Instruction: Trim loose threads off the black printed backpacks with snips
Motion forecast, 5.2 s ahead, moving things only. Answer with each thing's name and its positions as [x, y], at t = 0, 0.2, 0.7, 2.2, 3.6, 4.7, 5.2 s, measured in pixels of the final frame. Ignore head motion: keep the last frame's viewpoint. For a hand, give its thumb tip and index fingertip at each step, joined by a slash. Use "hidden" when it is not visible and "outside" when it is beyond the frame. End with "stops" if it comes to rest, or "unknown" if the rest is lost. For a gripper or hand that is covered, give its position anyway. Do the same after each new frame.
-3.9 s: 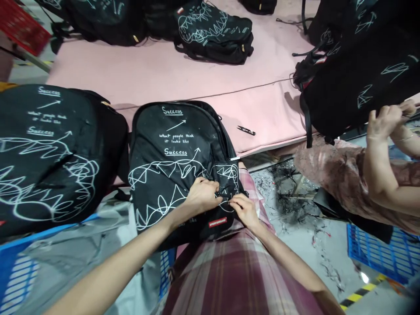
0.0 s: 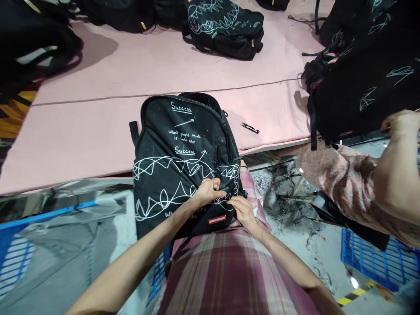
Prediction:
black backpack with white scribble print: [186, 166] [186, 168] [169, 184] [174, 185] [172, 185] [189, 163] [198, 161]
left hand: [227, 195]/[216, 191] [222, 192]/[212, 189] [182, 201]/[188, 191] [196, 201]/[199, 191] [195, 201]/[200, 191] [234, 171]/[230, 168] [150, 109]/[147, 103]
right hand: [235, 203]/[226, 204] [234, 204]/[226, 210] [195, 224]/[189, 221] [210, 217]/[210, 220] [205, 219]/[201, 218] [252, 152]/[252, 149] [252, 125]/[254, 120]

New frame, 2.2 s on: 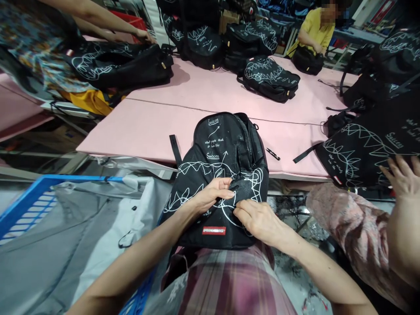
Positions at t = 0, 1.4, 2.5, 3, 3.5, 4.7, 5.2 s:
black backpack with white scribble print: [220, 180] [220, 179] [226, 168] [229, 169] [234, 161] [224, 180] [227, 180]
small black thread snips: [273, 154] [273, 154] [273, 154] [272, 151] [289, 146] [256, 197] [258, 192]
left hand: [236, 197]/[235, 191] [234, 197]/[235, 191] [259, 185]/[256, 182] [210, 123]/[208, 118] [220, 164]/[230, 163] [222, 158]/[228, 156] [201, 146]/[205, 138]
right hand: [240, 215]/[237, 218] [237, 214]/[233, 213] [279, 173]/[279, 171] [275, 153]/[277, 149] [287, 146]/[285, 151] [259, 196]/[246, 188] [264, 190]/[248, 185]

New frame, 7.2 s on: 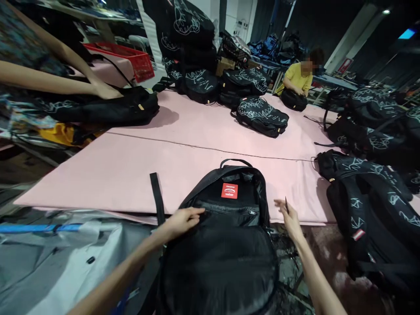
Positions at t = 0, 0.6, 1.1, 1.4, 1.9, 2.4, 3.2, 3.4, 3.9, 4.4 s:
black backpack with white scribble print: hidden [223, 233] [227, 234] [225, 240] [218, 250] [211, 251] [217, 256] [191, 267] [203, 306] [204, 294]
small black thread snips: [287, 207] [277, 233] [275, 228] [277, 237] [261, 252] [199, 298] [273, 289] [264, 273] [250, 291] outside
right hand: [278, 204]/[272, 201] [273, 231]/[272, 228] [272, 227]/[267, 221] [272, 234]/[267, 233] [252, 247]/[246, 242] [199, 300]/[187, 299] [267, 280]/[264, 277] [261, 267]/[255, 268] [246, 281]/[229, 275] outside

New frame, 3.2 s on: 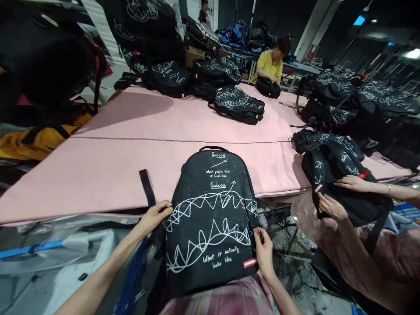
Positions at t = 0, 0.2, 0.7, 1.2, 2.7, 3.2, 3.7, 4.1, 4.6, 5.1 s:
black backpack with white scribble print: [212, 223] [189, 226] [201, 230] [202, 234] [155, 223] [161, 222] [204, 217] [192, 238] [184, 249] [187, 248]
small black thread snips: [261, 237] [253, 227] [235, 219] [223, 271] hidden hidden [256, 243] [249, 269] [213, 263] [217, 270]
left hand: [174, 210]/[168, 215] [171, 181]/[161, 188] [205, 191]/[215, 184] [208, 210]/[220, 193] [88, 250]/[108, 241] [107, 247]/[121, 241] unknown
right hand: [256, 231]/[254, 232] [249, 222]/[245, 226] [231, 214]/[218, 212] [219, 262]/[227, 270] [213, 206]/[212, 201] [213, 214]/[213, 205] [242, 234]/[241, 223] [243, 262]/[235, 252] [214, 255]/[203, 258] [203, 275]/[201, 281]

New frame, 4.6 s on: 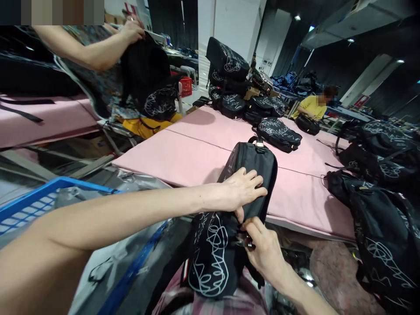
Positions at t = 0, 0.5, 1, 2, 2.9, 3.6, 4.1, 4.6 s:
black backpack with white scribble print: [231, 219] [232, 220] [242, 210] [242, 204] [237, 201] [233, 201] [235, 204] [236, 206]
small black thread snips: [247, 241] [251, 245] [254, 253] [255, 264] hidden hidden [241, 255] [238, 257]
left hand: [247, 218]/[261, 193] [251, 200]/[252, 196] [228, 246]/[233, 240] [225, 239]/[230, 247] [226, 245]/[227, 249] [221, 244]/[226, 245] [223, 228]/[225, 228] [234, 239]/[226, 237]
right hand: [247, 235]/[241, 232] [239, 244]/[238, 246] [249, 249]/[245, 250] [250, 251]/[241, 249] [248, 239]/[246, 242] [247, 232]/[243, 231] [251, 248]/[239, 241] [253, 250]/[245, 255]

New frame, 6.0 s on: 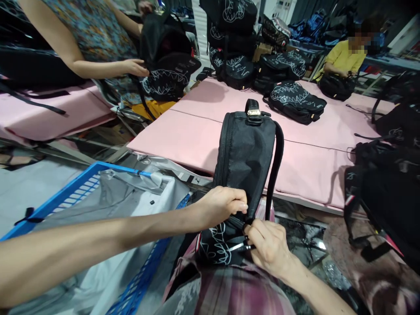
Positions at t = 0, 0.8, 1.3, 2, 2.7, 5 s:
black backpack with white scribble print: [240, 188] [240, 191] [242, 188] [239, 187] [239, 189] [376, 115]
small black thread snips: [241, 245] [247, 246] [243, 243] [250, 248] [249, 247] [274, 221]
left hand: [245, 204]/[243, 214] [219, 176]/[208, 184] unknown
right hand: [258, 238]/[247, 240] [255, 238]/[245, 240] [257, 237]/[248, 240] [256, 240]/[246, 243] [257, 241]/[245, 240] [268, 219]/[266, 208]

